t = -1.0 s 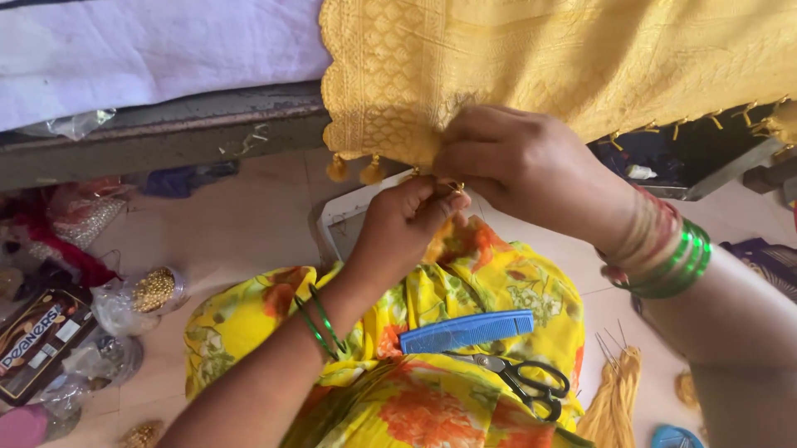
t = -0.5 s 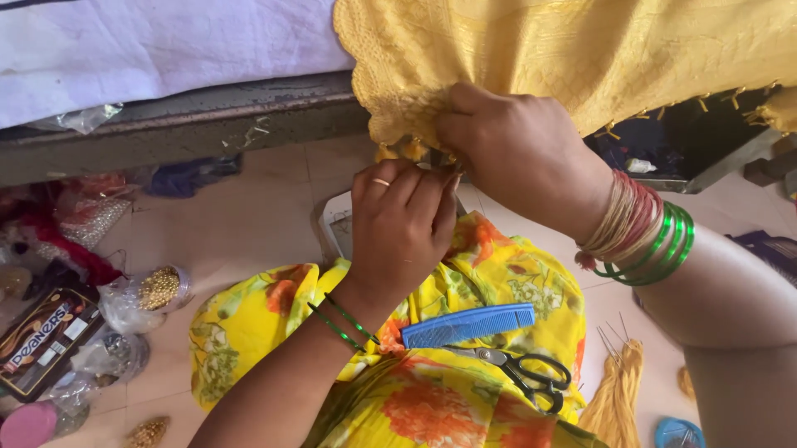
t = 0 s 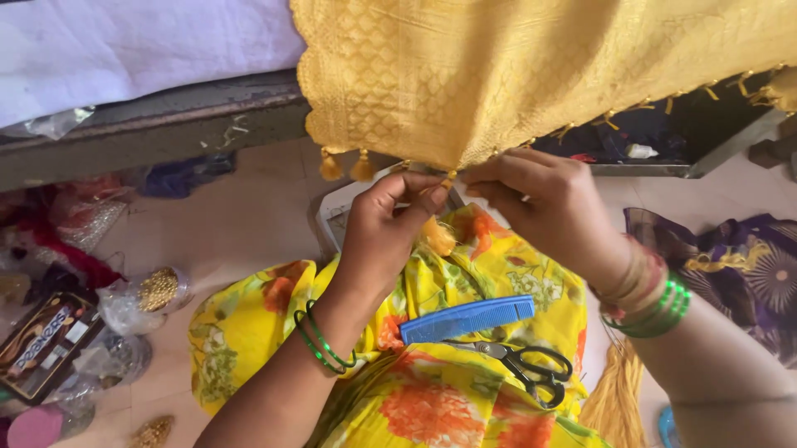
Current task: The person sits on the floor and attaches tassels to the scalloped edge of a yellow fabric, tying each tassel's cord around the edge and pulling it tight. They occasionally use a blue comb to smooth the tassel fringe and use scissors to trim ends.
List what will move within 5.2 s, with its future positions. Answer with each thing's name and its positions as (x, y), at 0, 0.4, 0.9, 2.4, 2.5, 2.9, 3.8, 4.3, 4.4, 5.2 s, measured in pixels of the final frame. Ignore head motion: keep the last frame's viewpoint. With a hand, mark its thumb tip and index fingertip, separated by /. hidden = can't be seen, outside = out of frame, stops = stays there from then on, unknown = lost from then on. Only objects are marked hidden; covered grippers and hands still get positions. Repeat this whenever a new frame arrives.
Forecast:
yellow thread tassel: (437, 227) (401, 204) (428, 226) (446, 207) (445, 208) (449, 208) (463, 215) (468, 216) (472, 213) (466, 209)
left hand: (442, 191)/(445, 187) (432, 188)/(428, 182) (437, 191)/(434, 189) (441, 186)/(431, 178) (426, 171)/(421, 174) (437, 182)/(427, 184) (459, 196)/(457, 188) (456, 191)/(456, 178) (460, 193)/(458, 185) (462, 200)/(463, 179)
right hand: (474, 196)/(468, 179) (454, 186)/(441, 179) (453, 180)/(440, 162) (462, 180)/(459, 183) (462, 181)/(460, 185) (460, 186)/(459, 183) (499, 179)/(489, 164) (479, 191)/(470, 176) (488, 191)/(479, 178) (485, 202)/(483, 200)

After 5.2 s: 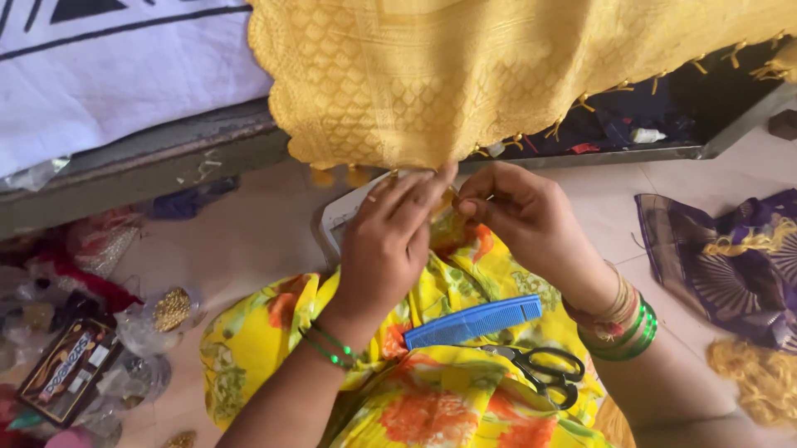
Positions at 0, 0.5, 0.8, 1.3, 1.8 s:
yellow thread tassel: (446, 217) (437, 220) (430, 194) (440, 221) (432, 207)
left hand: (440, 209)/(438, 187) (421, 186)/(419, 187) (415, 181)/(406, 186) (444, 188)/(441, 178) (427, 187)/(423, 186)
right hand: (467, 208)/(464, 206) (476, 197)/(457, 188) (478, 207)/(454, 180) (468, 190)/(452, 169) (451, 192)/(427, 176)

